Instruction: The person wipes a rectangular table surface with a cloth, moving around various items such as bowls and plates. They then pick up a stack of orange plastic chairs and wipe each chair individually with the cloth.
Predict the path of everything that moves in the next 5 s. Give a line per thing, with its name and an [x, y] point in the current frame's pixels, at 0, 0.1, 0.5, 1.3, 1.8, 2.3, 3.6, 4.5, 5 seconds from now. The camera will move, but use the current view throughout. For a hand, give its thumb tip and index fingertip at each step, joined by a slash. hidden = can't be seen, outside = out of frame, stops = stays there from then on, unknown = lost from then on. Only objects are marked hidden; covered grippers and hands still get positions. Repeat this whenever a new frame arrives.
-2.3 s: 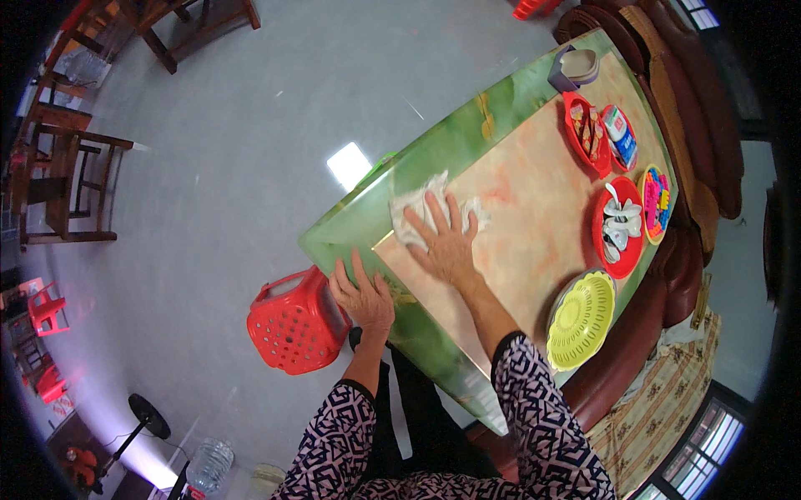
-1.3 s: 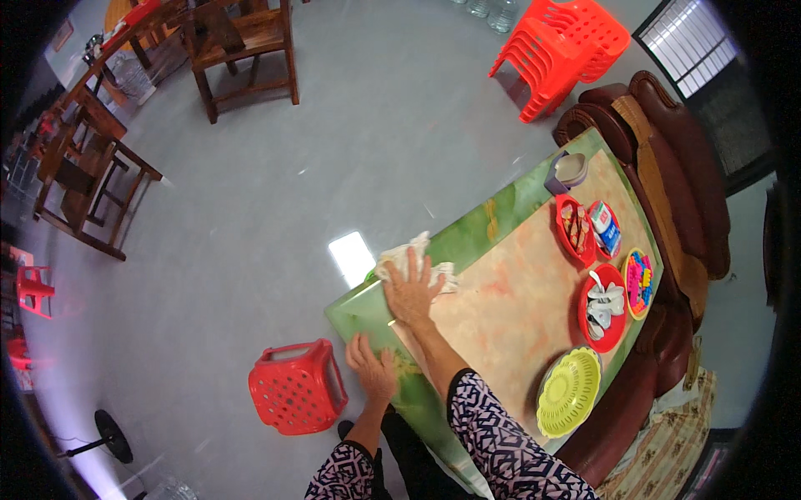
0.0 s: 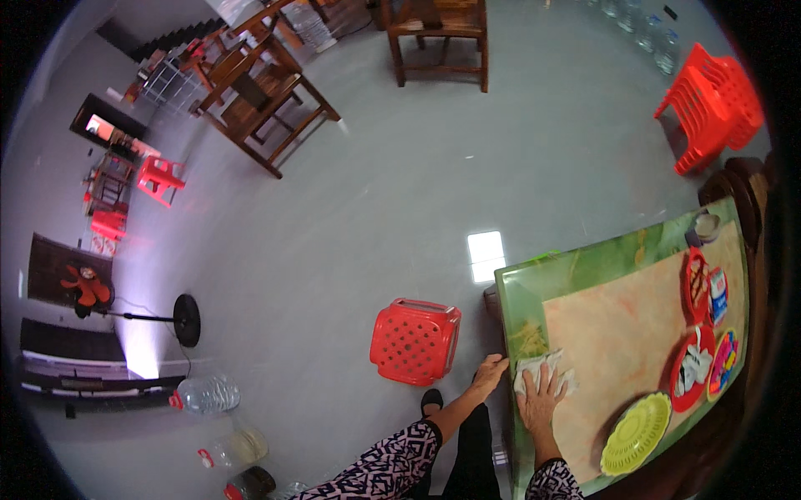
white wiping cloth: [542, 374] [544, 349] [546, 264] [528, 350] [537, 428] [566, 370] [573, 288] [602, 270] [568, 297]
left hand: [505, 356]/[498, 356] [510, 353]/[501, 352] [533, 351]/[506, 352] [492, 373]/[491, 378] [490, 396]/[486, 390] [469, 380]/[466, 376] [528, 297]/[511, 266] [519, 322]/[508, 276] [484, 310]/[491, 293]
right hand: [519, 395]/[525, 374] [524, 370]/[529, 347] [527, 269]/[529, 252] [507, 378]/[516, 344] [515, 444]/[522, 419] [570, 381]/[577, 371] [556, 304]/[560, 277] [586, 267]/[598, 254] [549, 288]/[576, 283]

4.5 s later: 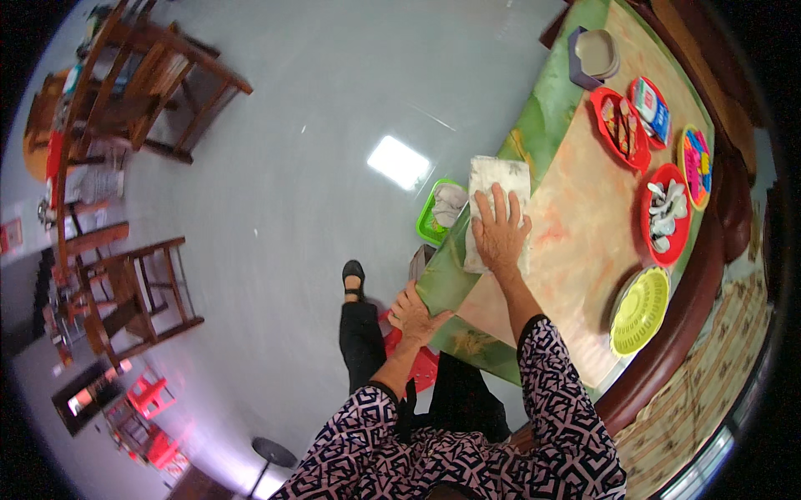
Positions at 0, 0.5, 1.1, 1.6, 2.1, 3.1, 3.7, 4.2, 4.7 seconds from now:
white wiping cloth: [498, 210] [481, 265] [491, 253] [532, 193] [490, 258] [519, 208] [597, 206] [555, 228] [559, 231]
left hand: [454, 315]/[412, 281] [418, 324]/[413, 298] [371, 293]/[368, 279] [394, 262]/[392, 249] [422, 243]/[422, 228] [479, 140]/[470, 144] [557, 60]/[543, 65] [555, 59]/[547, 61] [571, 92]/[564, 95]
right hand: [479, 220]/[481, 196] [457, 268]/[479, 246] [469, 249]/[492, 229] [513, 188]/[534, 170] [466, 249]/[492, 232] [501, 198]/[528, 184] [585, 186]/[607, 187] [538, 210]/[569, 209] [545, 210]/[573, 212]

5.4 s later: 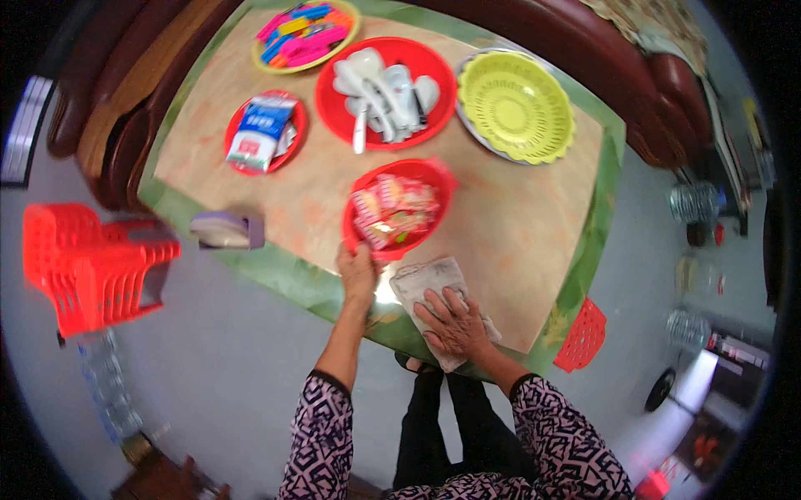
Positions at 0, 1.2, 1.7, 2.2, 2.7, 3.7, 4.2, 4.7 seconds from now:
white wiping cloth: [442, 309] [351, 184] [368, 272] [317, 210] [302, 175] [378, 305] [317, 275] [354, 307]
red oval basket of snack packets: [397, 209] [443, 182] stops
round red plate with blue and white packets: [265, 132] [265, 132] [265, 132] [265, 132] [261, 117] stops
left hand: [369, 239]/[372, 239] [313, 295]/[304, 299] [310, 298]/[301, 301] [311, 299]/[304, 303] [316, 301]/[306, 304] [318, 300]/[315, 292] [345, 311]/[347, 299] [335, 321]/[356, 307]
right hand: [430, 331]/[422, 304] [338, 200]/[328, 169] [366, 285]/[341, 271] [306, 217]/[283, 200] [291, 171]/[280, 149] [375, 309]/[353, 303] [311, 281]/[289, 268] [344, 323]/[330, 318]

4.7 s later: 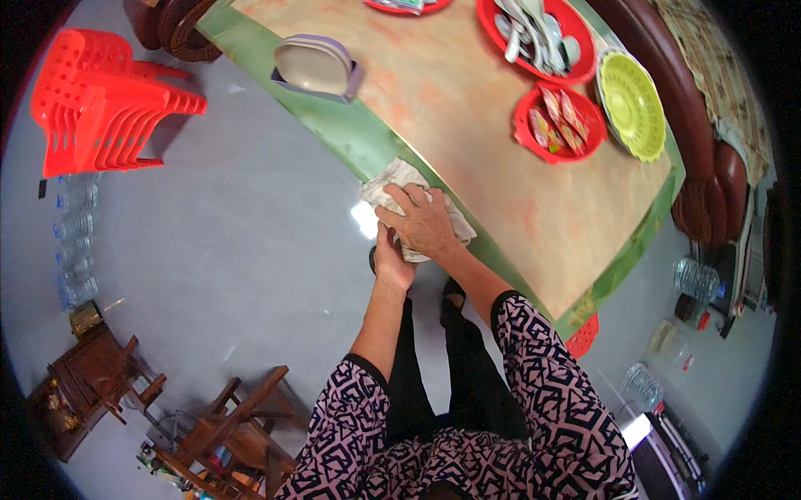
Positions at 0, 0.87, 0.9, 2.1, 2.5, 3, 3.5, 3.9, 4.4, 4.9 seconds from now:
white wiping cloth: [413, 207] [532, 286] [531, 284] [446, 178] [490, 268] [555, 302] [528, 294] [492, 217] [452, 111] [385, 67]
purple holder with small plates: [315, 67] [315, 67] [315, 67] [358, 86] [479, 177] [589, 210] [613, 183] stops
left hand: [376, 220]/[399, 214] [435, 241]/[404, 243] [435, 238]/[404, 240] [343, 124]/[339, 116] [439, 204]/[436, 186] [549, 223]/[542, 205] [569, 194]/[560, 183] [401, 164]/[383, 151] [318, 121]/[291, 130] [321, 122]/[295, 130]
right hand: [393, 223]/[381, 211] [524, 292]/[522, 273] [524, 289]/[522, 269] [431, 183]/[430, 160] [473, 266]/[480, 246] [545, 310]/[562, 292] [520, 295]/[525, 278] [481, 227]/[482, 199] [431, 117]/[434, 83] [372, 85]/[363, 54]

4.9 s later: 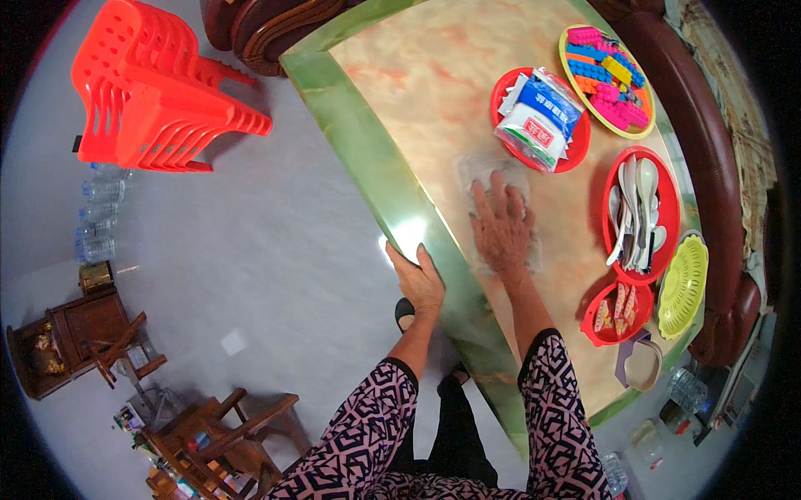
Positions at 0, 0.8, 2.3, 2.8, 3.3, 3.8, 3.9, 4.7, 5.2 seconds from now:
white wiping cloth: [498, 210] [490, 253] [470, 315] [435, 252] [381, 155] [448, 256] [461, 282] [466, 310] [452, 155]
left hand: [420, 246]/[390, 239] [422, 246]/[390, 237] [415, 292]/[442, 286] [410, 295]/[426, 292] [376, 285]/[387, 286] [385, 315]/[393, 313] [390, 323]/[398, 320] [428, 335]/[431, 333] [391, 290]/[395, 292]
right hand: [479, 221]/[482, 188] [467, 262]/[472, 229] [448, 327]/[440, 320] [415, 265]/[410, 259] [366, 170]/[355, 161] [424, 267]/[421, 245] [441, 293]/[436, 272] [455, 305]/[444, 296] [443, 148]/[439, 125]

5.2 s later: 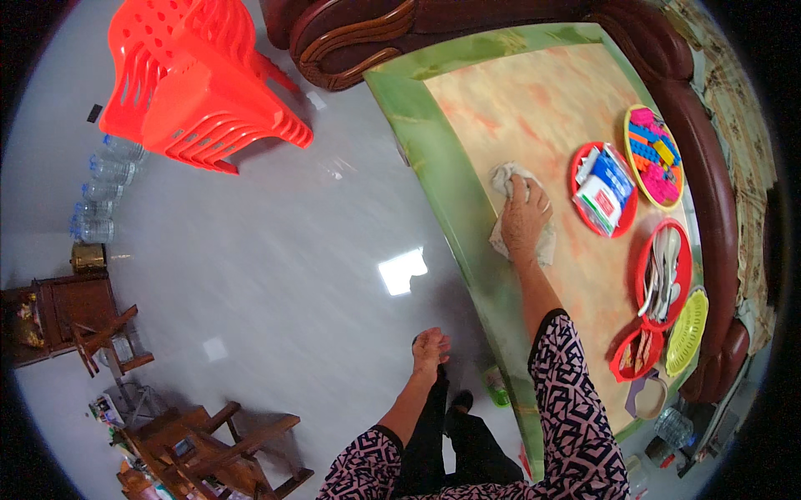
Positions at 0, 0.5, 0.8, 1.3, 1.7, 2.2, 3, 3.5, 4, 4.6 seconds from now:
white wiping cloth: [522, 210] [525, 181] [514, 192] [501, 145] [494, 115] [466, 194] [501, 69] [450, 100] [457, 171] [397, 99]
left hand: [439, 328]/[438, 329] [436, 210]/[419, 215] [441, 200]/[425, 206] [440, 211]/[426, 213] [445, 214]/[430, 216] [442, 211]/[429, 209] [445, 222]/[428, 225] [450, 217]/[435, 218] [444, 214]/[431, 211] [452, 214]/[441, 217]
right hand: [513, 201]/[515, 180] [514, 174]/[516, 151] [497, 200]/[493, 177] [481, 153]/[479, 130] [473, 123]/[473, 102] [449, 210]/[444, 191] [480, 69]/[479, 51] [435, 113]/[426, 95] [442, 191]/[431, 174] [382, 112]/[367, 96]

